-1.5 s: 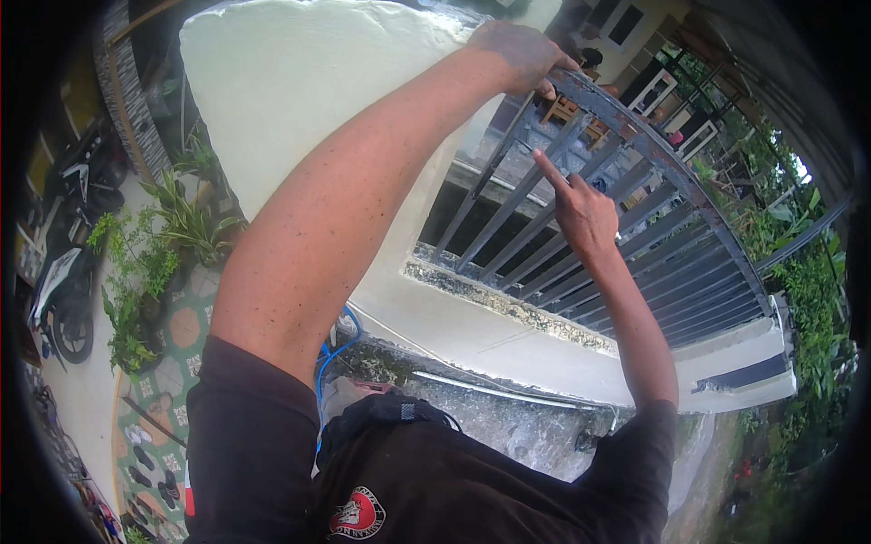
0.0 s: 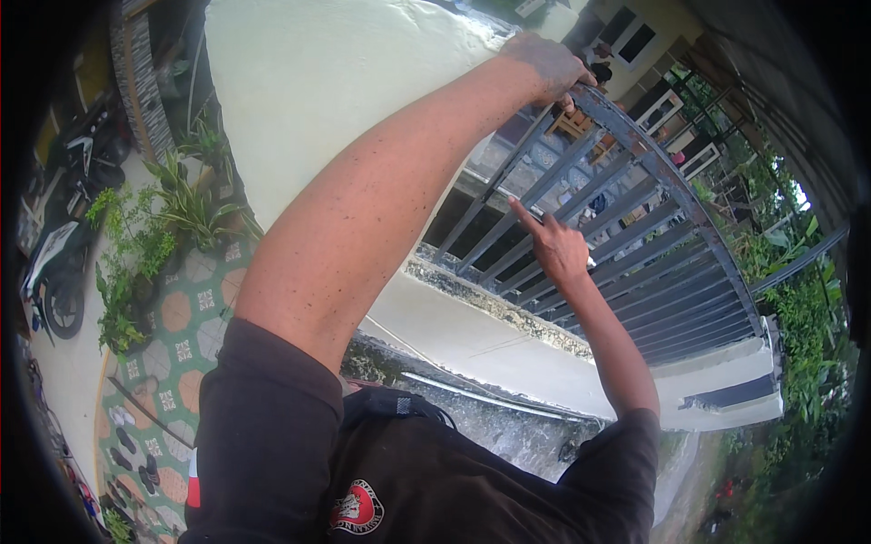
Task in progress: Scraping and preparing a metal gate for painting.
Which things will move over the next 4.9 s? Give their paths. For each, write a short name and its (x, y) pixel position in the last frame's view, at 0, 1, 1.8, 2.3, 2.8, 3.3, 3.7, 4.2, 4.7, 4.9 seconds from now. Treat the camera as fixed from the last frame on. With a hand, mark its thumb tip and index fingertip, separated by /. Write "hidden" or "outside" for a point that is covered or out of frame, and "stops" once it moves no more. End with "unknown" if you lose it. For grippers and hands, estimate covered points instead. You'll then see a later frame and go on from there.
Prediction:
white-handled knife: (539, 218) (543, 208) (558, 182) (559, 182) (560, 184) (555, 191) (565, 186) (554, 192) (544, 196) (525, 213)
right hand: (543, 234)/(511, 197) (547, 226)/(522, 182) (560, 203)/(539, 158) (561, 203)/(539, 159) (562, 205)/(539, 160) (563, 208)/(535, 168) (565, 204)/(545, 162) (558, 207)/(534, 165) (543, 207)/(522, 168) (529, 216)/(501, 186)

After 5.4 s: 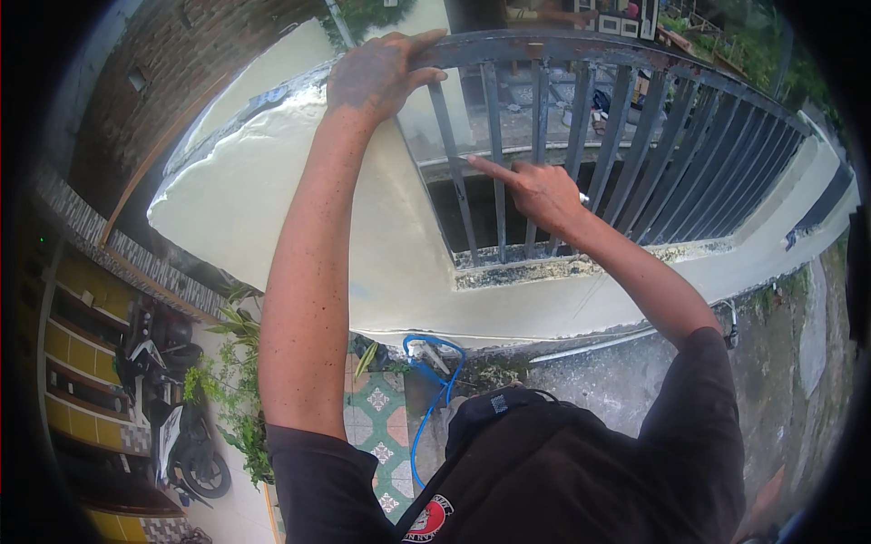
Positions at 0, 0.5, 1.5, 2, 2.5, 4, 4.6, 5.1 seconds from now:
white-handled knife: (506, 170) (510, 183) (513, 211) (513, 161) (516, 134) (508, 174) (504, 198) (513, 150)
left hand: (441, 78)/(438, 35) (440, 73)/(435, 31) (443, 74)/(438, 32) (445, 75)/(442, 30) (451, 71)/(453, 32) (429, 51)/(438, 46) (421, 55)/(429, 50) (438, 42)/(436, 42)
right hand: (521, 184)/(470, 161) (523, 187)/(474, 173) (527, 215)/(481, 209) (522, 166)/(469, 149) (541, 151)/(489, 127) (510, 185)/(506, 168) (504, 206)/(496, 184) (511, 157)/(511, 151)

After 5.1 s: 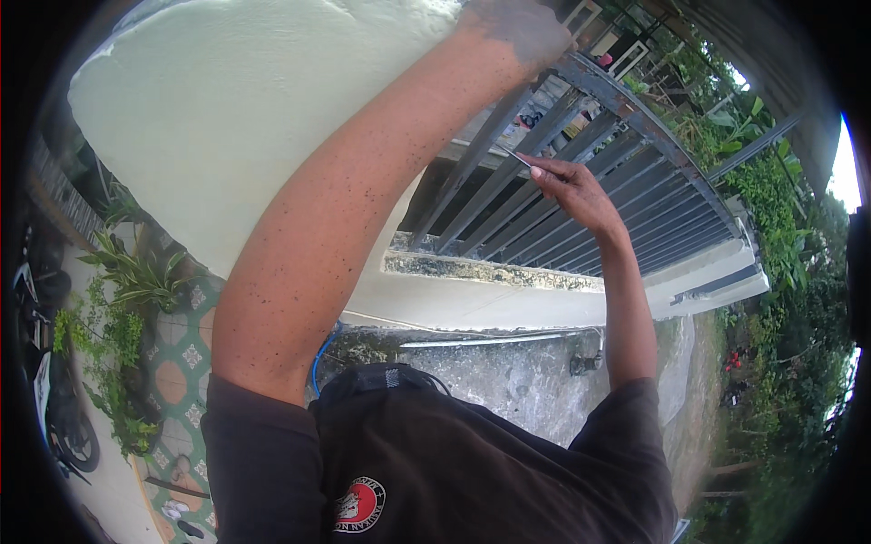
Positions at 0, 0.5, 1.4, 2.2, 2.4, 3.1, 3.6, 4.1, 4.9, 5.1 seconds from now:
white-handled knife: (528, 165) (523, 169) (521, 182) (522, 182) (525, 172) (536, 135) (482, 211) (440, 163) (421, 191) (416, 189)
left hand: (562, 49)/(544, 41) (555, 47)/(550, 44) (570, 44)/(553, 41) (544, 55)/(553, 53) (526, 51)/(564, 44) (524, 65)/(565, 48) (518, 70)/(562, 45) (513, 64)/(559, 37) (510, 64)/(557, 36) unknown
right hand: (529, 172)/(521, 163) (522, 175)/(515, 165) (513, 185)/(505, 175) (515, 188)/(508, 177) (519, 184)/(513, 174) (538, 152)/(529, 134) (495, 186)/(508, 166) (456, 156)/(462, 145) (439, 183)/(443, 174) (437, 181)/(441, 170)

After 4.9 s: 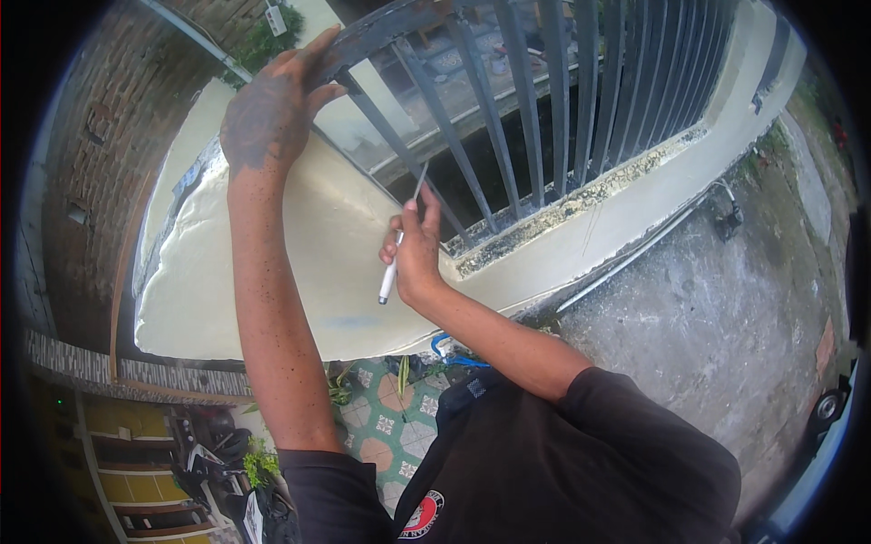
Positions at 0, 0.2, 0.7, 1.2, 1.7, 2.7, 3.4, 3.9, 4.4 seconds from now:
white-handled knife: (407, 218) (399, 222) (410, 221) (415, 218) (416, 223) (465, 142) (477, 143) stops
right hand: (410, 203)/(417, 187) (404, 205)/(410, 188) (413, 204)/(415, 186) (414, 200)/(413, 181) (414, 213)/(420, 191) (481, 143)/(461, 135) (489, 144)/(475, 139) stops

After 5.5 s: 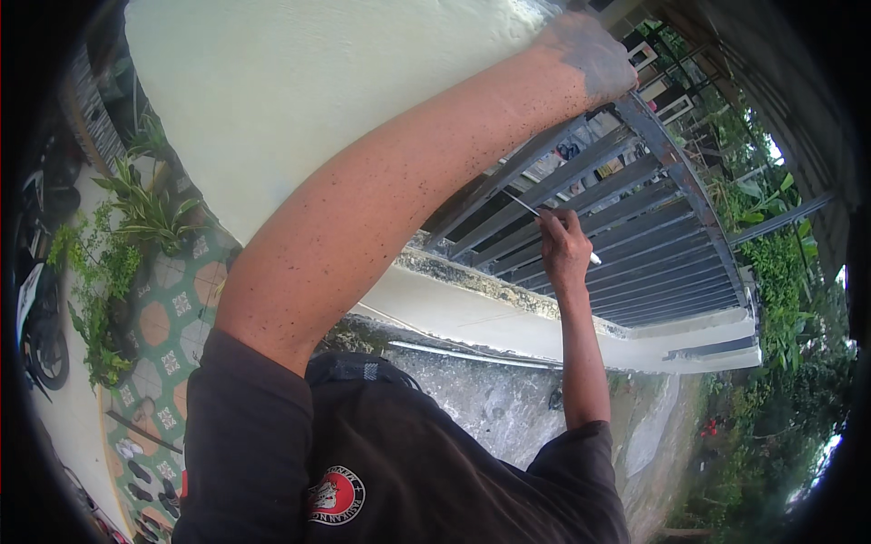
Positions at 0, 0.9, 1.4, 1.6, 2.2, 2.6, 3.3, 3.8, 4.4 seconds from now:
white-handled knife: (536, 214) (525, 220) (524, 221) (525, 220) (535, 215) (521, 223) (520, 225) (594, 185) (597, 167)
left hand: (600, 80)/(603, 87) (609, 80)/(612, 88) (597, 81)/(598, 87) (596, 81)/(597, 85) (582, 84)/(622, 84) (580, 81)/(620, 84) (584, 84)/(622, 85) (586, 91)/(622, 85) (561, 137)/(619, 81)
right hand: (542, 222)/(542, 212) (532, 227)/(531, 218) (529, 227)/(530, 219) (533, 225)/(534, 217) (532, 226)/(532, 216) (526, 228)/(526, 220) (526, 230)/(526, 220) (585, 194)/(591, 179) (591, 179)/(595, 142)

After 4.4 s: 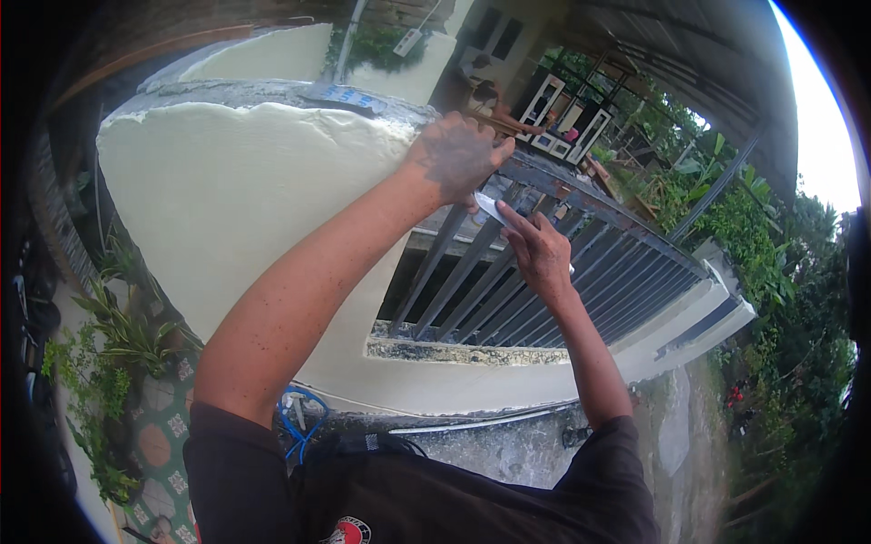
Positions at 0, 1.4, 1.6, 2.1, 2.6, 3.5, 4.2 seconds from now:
white-handled knife: (508, 222) (510, 220) (502, 216) (512, 205) (510, 215) (514, 200) (514, 200)
left hand: (469, 209)/(504, 142) (486, 232)/(453, 189) (490, 210)/(461, 170) (499, 197)/(478, 191) (494, 208)/(472, 195) (501, 195)/(478, 203) (501, 194)/(479, 205)

